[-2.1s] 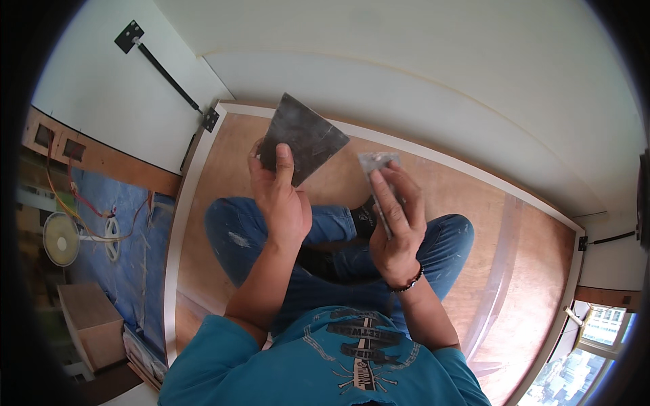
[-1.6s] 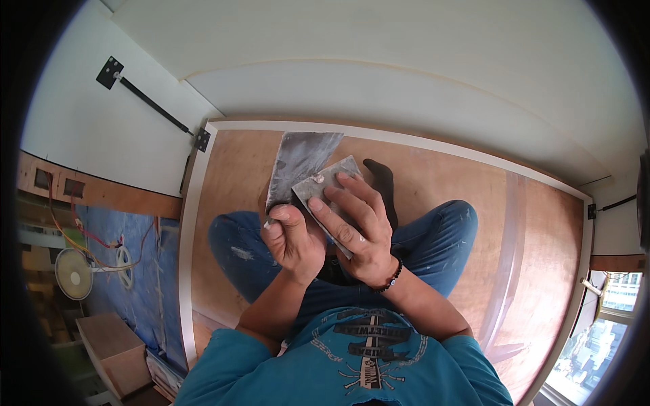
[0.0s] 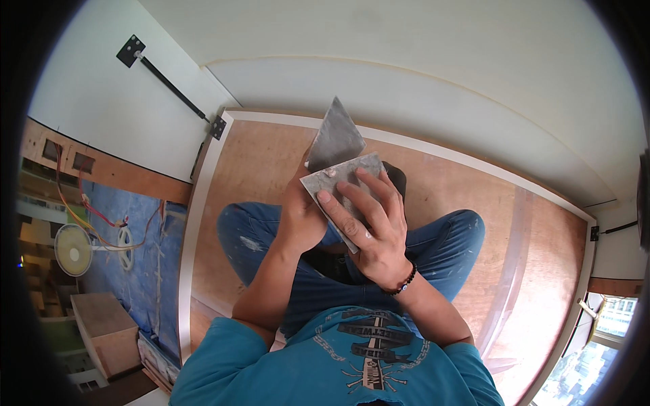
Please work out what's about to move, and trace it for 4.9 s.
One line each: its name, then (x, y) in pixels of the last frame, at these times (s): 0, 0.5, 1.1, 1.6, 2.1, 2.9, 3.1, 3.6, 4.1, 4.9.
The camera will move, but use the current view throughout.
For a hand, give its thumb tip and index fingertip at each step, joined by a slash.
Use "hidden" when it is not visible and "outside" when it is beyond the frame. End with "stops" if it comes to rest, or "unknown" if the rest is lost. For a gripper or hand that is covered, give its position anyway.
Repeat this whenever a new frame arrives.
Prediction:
small dark metal scraper: (335, 137) (364, 125) (318, 137) (348, 185) (301, 133) (334, 183) (445, 259) (375, 147) (319, 155) (300, 177)
large silver metal scraper: (343, 193) (363, 164) (348, 192) (394, 142) (338, 198) (486, 155) (462, 176) (402, 224) (418, 181) (428, 159)
left hand: (334, 184)/(336, 164) (351, 196)/(349, 163) (294, 195)/(304, 174) (313, 218)/(322, 188) (260, 191)/(283, 151) (325, 212)/(326, 189) (427, 278)/(452, 273) (369, 174)/(392, 152) (299, 157)/(309, 121) (298, 186)/(280, 170)
right hand: (339, 225)/(319, 198) (362, 200)/(344, 161) (342, 226)/(328, 192) (372, 172)/(380, 123) (337, 230)/(318, 199) (497, 137)/(471, 115) (463, 138)/(430, 119) (404, 176)/(377, 178) (434, 163)/(422, 154) (459, 149)/(452, 138)

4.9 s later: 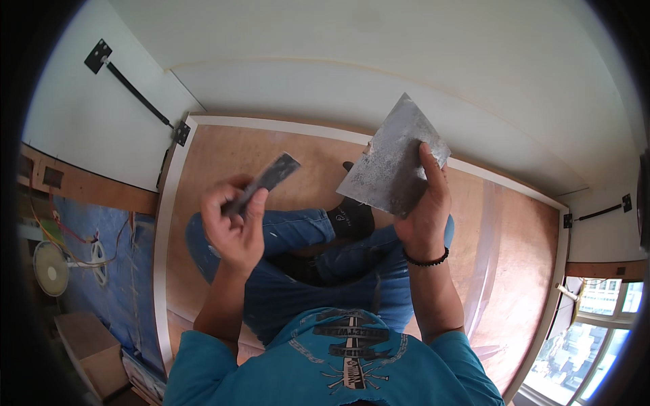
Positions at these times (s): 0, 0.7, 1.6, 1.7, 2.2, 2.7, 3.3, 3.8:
small dark metal scraper: (264, 183) (172, 169) (141, 304) (134, 302) (207, 242) (235, 191) (360, 147) (370, 146)
large silver metal scraper: (394, 159) (323, 179) (329, 151) (325, 158) (244, 238) (323, 201) (355, 201) (365, 197)
left hand: (263, 193)/(244, 177) (182, 206)/(168, 192) (134, 305)/(134, 304) (130, 306)/(129, 304) (188, 235)/(192, 217) (226, 193)/(226, 182) (307, 183)/(299, 169) (308, 200)/(303, 179)
right hand: (425, 148)/(419, 137) (336, 169)/(336, 147) (330, 141)/(339, 126) (326, 143)/(336, 131) (238, 207)/(231, 212) (342, 180)/(326, 177) (373, 194)/(359, 184) (379, 195)/(369, 186)

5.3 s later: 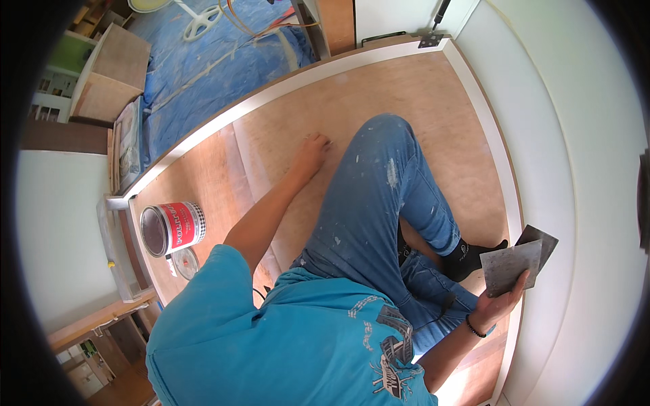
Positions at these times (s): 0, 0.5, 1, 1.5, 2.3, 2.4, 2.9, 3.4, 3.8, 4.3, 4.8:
small dark metal scraper: (539, 242) (544, 242) (539, 236) (539, 232) (522, 205) (519, 205) (501, 211) (502, 310) (528, 279) (496, 296) (520, 296)
large silver metal scraper: (511, 268) (516, 268) (511, 264) (511, 261) (491, 249) (485, 252) (506, 307) (523, 321) (519, 326) (527, 328) (511, 317)
left hand: (327, 146)/(328, 141) (216, 52)/(209, 47) (200, 54)/(196, 55) (217, 70)/(201, 65) (429, 151)/(442, 142) (479, 188)/(491, 181) (495, 194)/(503, 184) (482, 314)/(504, 313) (506, 292)/(525, 292) (478, 308)/(492, 312) (501, 306)/(518, 311)
right hand: (526, 276)/(523, 264) (526, 275)/(530, 264) (527, 271)/(523, 257) (528, 269)/(524, 256) (511, 255)/(506, 240) (505, 258)/(499, 242) (514, 324)/(516, 311) (522, 344)/(529, 322) (517, 346)/(525, 326) (518, 343)/(529, 332) (509, 321)/(519, 300)

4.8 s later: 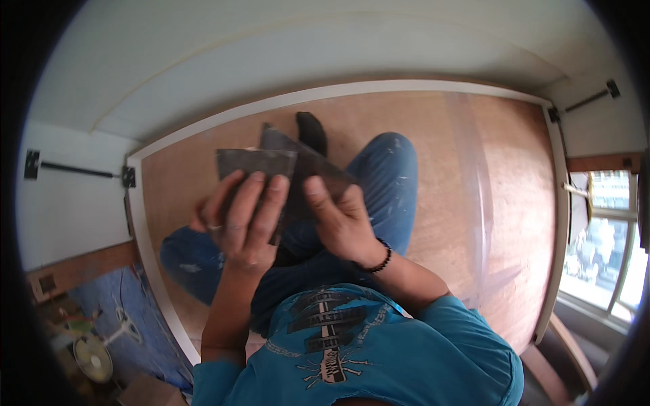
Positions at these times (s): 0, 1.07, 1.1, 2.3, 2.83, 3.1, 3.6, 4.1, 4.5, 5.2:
small dark metal scraper: (258, 178) (261, 196) (260, 201) (208, 184) (178, 191) (236, 204) (226, 218) (233, 180) (273, 199) (253, 195)
large silver metal scraper: (309, 175) (307, 149) (316, 140) (326, 149) (286, 174) (277, 201) (298, 128) (304, 125) (318, 119) (270, 153)
left hand: (279, 201)/(282, 178) (243, 175)/(269, 158) (243, 178)/(267, 159) (226, 197)/(214, 186) (155, 192)/(156, 164) (218, 186)/(225, 171) (230, 238)/(210, 236) (267, 206)/(254, 189) (302, 221)/(302, 210) (280, 220)/(280, 203)
right hand: (308, 182)/(285, 162) (303, 183)/(301, 144) (312, 170)/(318, 129) (347, 135)/(337, 118) (304, 153)/(289, 139) (287, 174)/(271, 164) (331, 124)/(324, 99) (352, 119)/(317, 101) (370, 135)/(334, 104) (312, 175)/(283, 152)

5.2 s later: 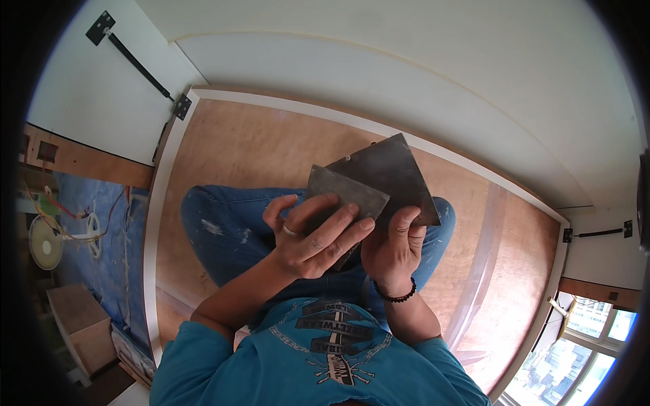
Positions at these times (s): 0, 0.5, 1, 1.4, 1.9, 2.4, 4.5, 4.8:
small dark metal scraper: (342, 203) (313, 176) (361, 211) (288, 124) (307, 150) (277, 159) (123, 272) (155, 208)
large silver metal scraper: (388, 181) (399, 157) (399, 157) (370, 193) (296, 212) (301, 207) (339, 165) (302, 171)
left hand: (354, 234)/(368, 222) (337, 213)/(344, 197) (368, 240)/(382, 221) (281, 143)/(275, 103) (298, 148)/(333, 140) (287, 156)/(321, 149) (118, 280)/(118, 276) (146, 219)/(143, 207)
right hand: (412, 214)/(402, 186) (434, 176)/(410, 146) (447, 202)/(397, 164) (383, 218)/(387, 185) (301, 241)/(276, 223) (305, 236)/(280, 223) (351, 153)/(334, 143) (322, 165)/(321, 147)

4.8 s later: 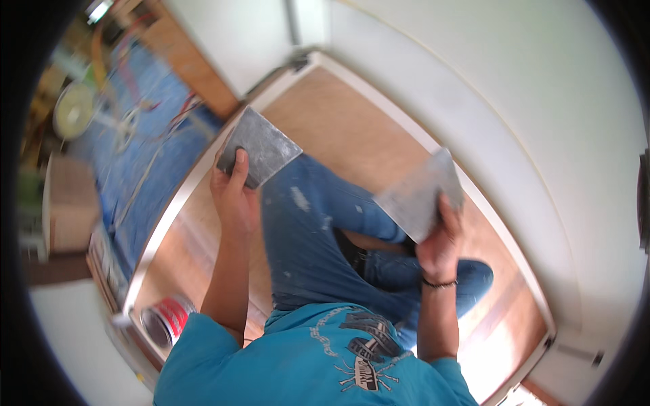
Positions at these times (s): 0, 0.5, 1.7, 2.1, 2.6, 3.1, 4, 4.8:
small dark metal scraper: (258, 147) hidden hidden hidden (391, 319) (482, 369) (490, 397) (505, 377)
large silver metal scraper: (421, 196) (441, 215) (502, 302) (451, 287) stops
left hand: (242, 153)/(241, 137) (430, 231)/(435, 213) (510, 303)/(508, 298) (471, 300)/(470, 303) (400, 314)/(401, 319) (486, 375)/(483, 368) (491, 400)/(490, 400) (512, 378)/(507, 381)
right hand: (444, 201)/(444, 185) (452, 259)/(470, 256) (383, 347)/(401, 349) (389, 349)/(407, 351) (394, 350)/(410, 352) (468, 361)/(459, 362) (443, 370)/(454, 365) (464, 367)/(477, 368)

